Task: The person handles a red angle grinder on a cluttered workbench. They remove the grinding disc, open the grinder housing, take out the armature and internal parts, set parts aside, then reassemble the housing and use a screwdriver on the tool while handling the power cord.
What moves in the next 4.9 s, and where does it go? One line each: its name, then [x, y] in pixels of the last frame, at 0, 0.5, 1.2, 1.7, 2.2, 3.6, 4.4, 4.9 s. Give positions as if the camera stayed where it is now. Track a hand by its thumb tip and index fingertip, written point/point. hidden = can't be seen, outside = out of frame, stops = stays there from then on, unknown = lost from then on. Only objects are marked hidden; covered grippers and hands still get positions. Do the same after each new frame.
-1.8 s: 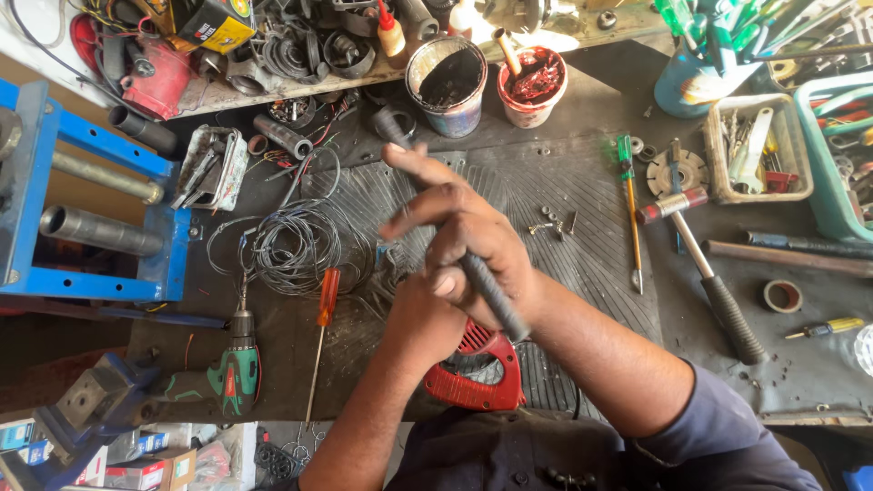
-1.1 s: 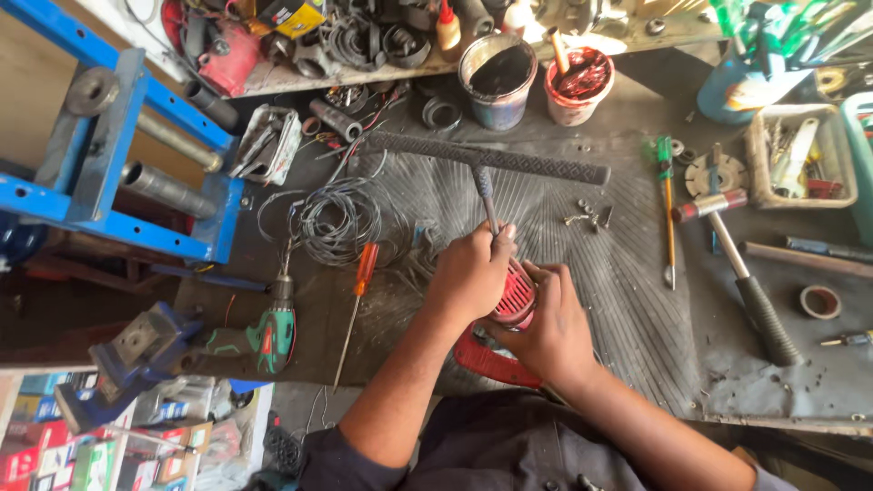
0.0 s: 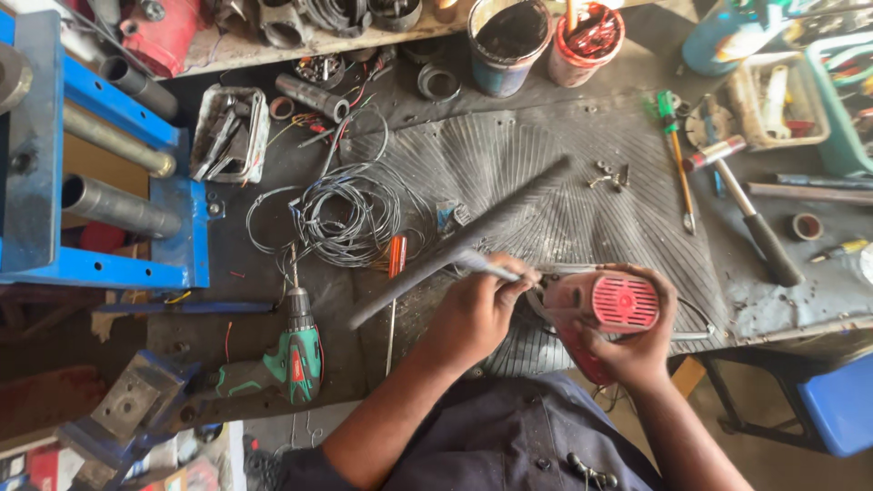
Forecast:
black T-handle driver: [465, 248] [557, 203] [602, 200] [637, 168] [644, 195] [622, 179] [626, 168] [625, 164]
red power tool with cord: [600, 311] [592, 294] [593, 291] [587, 277] [603, 294] stops
red-tipped mallet: [746, 209] [746, 209] [746, 209] [746, 209] [746, 209] [797, 181] [841, 163] outside
left hand: [527, 285]/[522, 276] [545, 248]/[549, 233] [555, 251]/[567, 223] [574, 239]/[576, 221] [579, 249]/[587, 227] [583, 238]/[582, 218] stops
right hand: [578, 326]/[638, 269] [559, 305]/[621, 241] [554, 296]/[621, 232] [570, 288]/[628, 218] [595, 225]/[604, 219] [848, 334]/[843, 281] outside outside

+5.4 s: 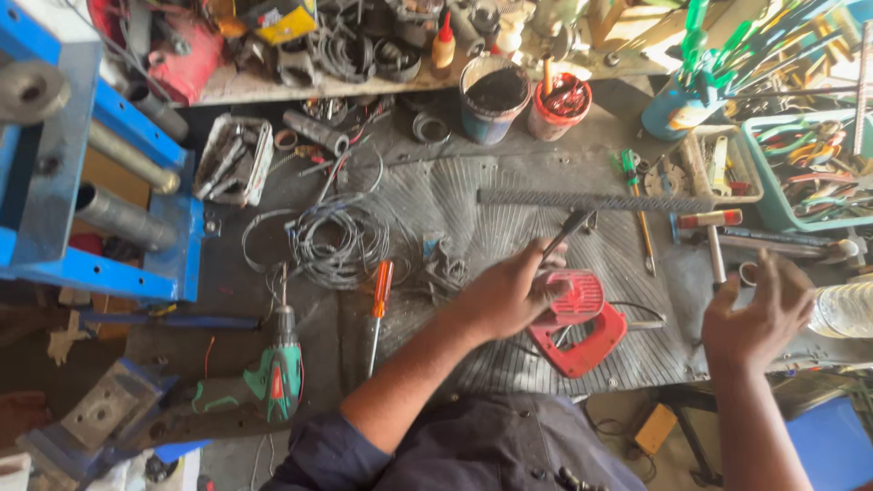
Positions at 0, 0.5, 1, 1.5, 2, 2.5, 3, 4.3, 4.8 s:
black T-handle driver: [587, 206] [567, 235] [621, 230] [576, 231] [592, 215] [593, 200] [600, 200] [570, 233] [602, 267]
red power tool with cord: [574, 316] [565, 343] [575, 318] [590, 328] [572, 317] [574, 314] [600, 314] [579, 322] [586, 309]
left hand: [566, 288]/[558, 246] [577, 324]/[575, 276] [580, 336]/[549, 258] [587, 326]/[564, 259] [587, 323]/[547, 263] [585, 324]/[547, 265] [590, 328]/[544, 217] [589, 224]/[594, 183] [600, 241]/[629, 231]
right hand: [731, 264]/[765, 234] [526, 220]/[561, 204] [660, 136]/[588, 156] [547, 272]/[591, 201] [598, 167]/[573, 213] [597, 154]/[575, 204] [624, 155]/[593, 191] [576, 344]/[560, 290] [541, 290]/[545, 276]

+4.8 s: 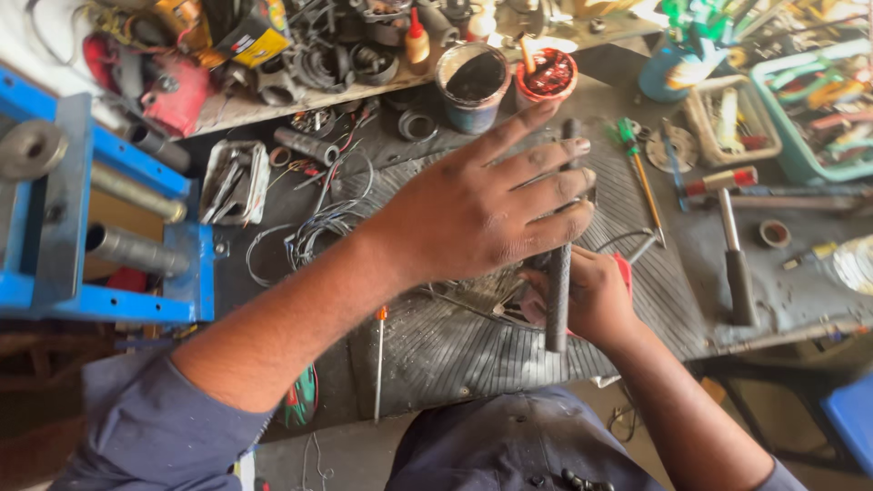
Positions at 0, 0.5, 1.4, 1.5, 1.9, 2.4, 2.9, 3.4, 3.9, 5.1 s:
black T-handle driver: [561, 252] [522, 280] [541, 255] [568, 246] [543, 227] [541, 239] [540, 249] [540, 258] [558, 184] [524, 229]
red power tool with cord: [573, 293] [553, 310] [561, 308] [573, 306] [577, 301] [586, 307] [600, 310] [591, 309] [593, 313] [553, 301]
left hand: [556, 226]/[584, 212] [542, 269]/[547, 269] [612, 200]/[623, 204] [587, 185]/[580, 197] [578, 222]/[604, 143] [553, 239]/[560, 207] [577, 235]/[593, 180] [599, 268]/[606, 240] [666, 235]/[701, 173] [628, 281]/[620, 144]
right hand: [524, 279]/[527, 264] [515, 281]/[527, 268] [515, 281]/[534, 269] [521, 288]/[523, 258] [520, 286]/[523, 271] [508, 291]/[517, 274] [517, 296]/[531, 262] [510, 296]/[535, 299] [518, 300]/[533, 275] [588, 263]/[572, 226]

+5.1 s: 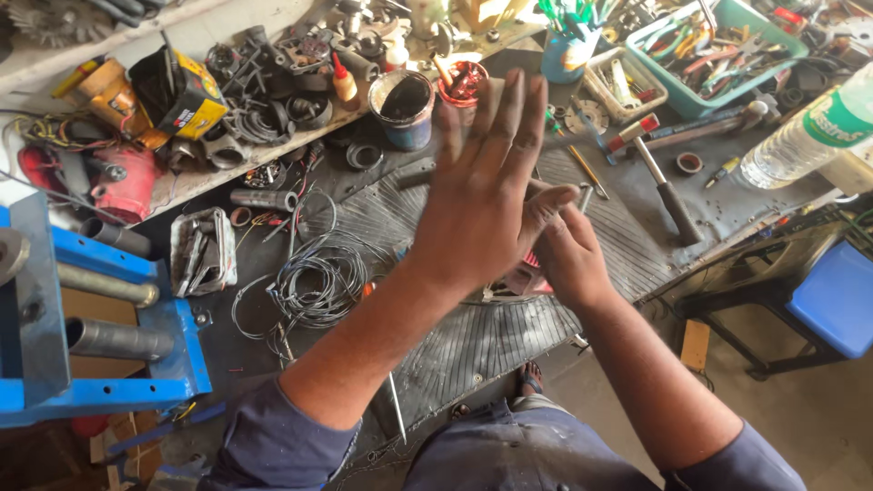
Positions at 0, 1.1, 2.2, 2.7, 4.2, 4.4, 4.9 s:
black T-handle driver: [484, 185] [506, 212] [521, 190] [517, 197] [529, 171] [556, 144] [651, 117]
red power tool with cord: [532, 276] [532, 276] [532, 276] [532, 276] [532, 276] [547, 256] [548, 257]
left hand: [576, 191]/[534, 81] [514, 243]/[509, 236] [523, 230]/[509, 208] [516, 232]/[507, 220] [498, 268]/[479, 248] [499, 287]/[486, 264] [492, 280]/[494, 273]
right hand: [545, 203]/[523, 180] [512, 193]/[510, 196] [504, 214]/[506, 187] [504, 236]/[506, 198] [523, 198]/[494, 178] [544, 172]/[512, 151] [696, 93]/[658, 74]

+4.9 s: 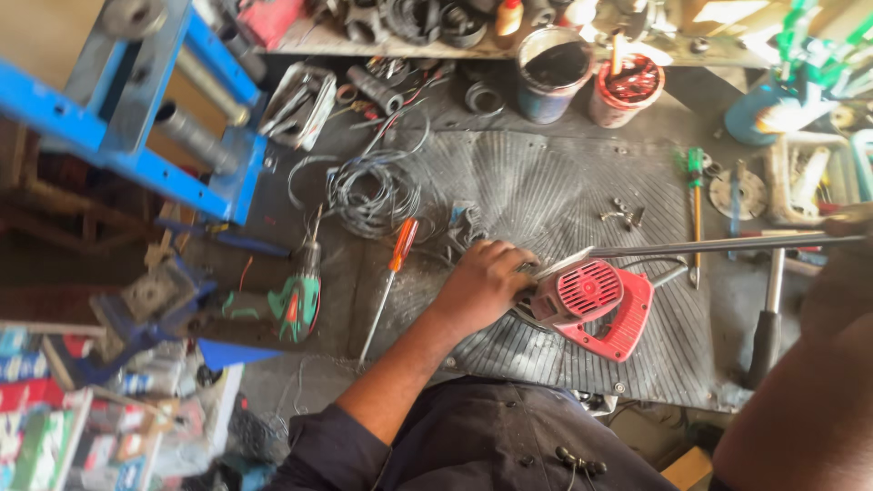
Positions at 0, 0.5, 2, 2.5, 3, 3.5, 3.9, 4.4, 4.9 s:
black T-handle driver: [805, 240] outside outside outside [760, 256] [652, 244] [686, 248] [656, 235] [656, 221]
red power tool with cord: [589, 304] [584, 298] [557, 323] [571, 323] [573, 322] [569, 332] stops
red-tipped mallet: [772, 304] [772, 304] [772, 304] [772, 304] [772, 304] [772, 304] [772, 304] [772, 303] [826, 263]
left hand: [519, 290]/[525, 285] [526, 281]/[538, 265] [555, 304]/[611, 266] [577, 291]/[620, 262] [621, 318]/[638, 261] [652, 279]/[615, 274] [645, 276]/[624, 265] [653, 269]/[630, 271] [655, 270]/[632, 271]
right hand: outside/[857, 195] outside outside outside [768, 279]/[724, 228] [747, 237]/[728, 179] [715, 238]/[626, 202] [777, 292]/[827, 286] [834, 324]/[852, 313]

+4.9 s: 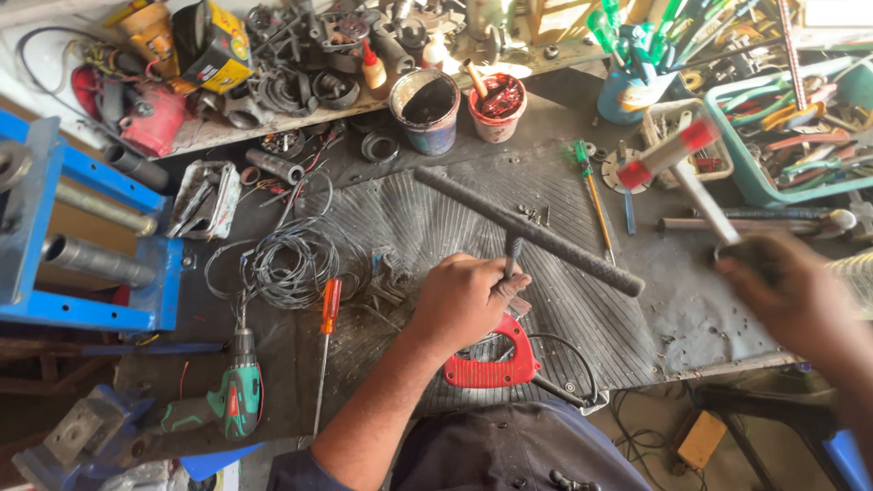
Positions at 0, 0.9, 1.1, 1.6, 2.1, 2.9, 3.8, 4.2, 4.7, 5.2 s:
black T-handle driver: [520, 230] [522, 243] [517, 245] [515, 244] [504, 255] [510, 263] [521, 263] [522, 255] [523, 239] [536, 247]
red-tipped mallet: [712, 215] [682, 189] [697, 141] [677, 159] [663, 203] [663, 225] [739, 151] [685, 268] [662, 277] [662, 277]
left hand: [530, 276]/[516, 281] [531, 290]/[511, 287] [524, 291]/[522, 287] [532, 299]/[510, 284] [534, 294]/[521, 288] [527, 295]/[523, 287] [505, 293]/[515, 286] [513, 289]/[515, 283] [519, 284]/[512, 278] [496, 290]/[513, 278]
right hand: [726, 273]/[741, 257] [724, 205]/[720, 153] [727, 211]/[722, 158] [738, 210]/[727, 157] [733, 239]/[714, 186] [756, 272]/[731, 212] [757, 218]/[765, 164] [678, 295]/[696, 260] [538, 310]/[559, 210] [553, 216]/[519, 236]

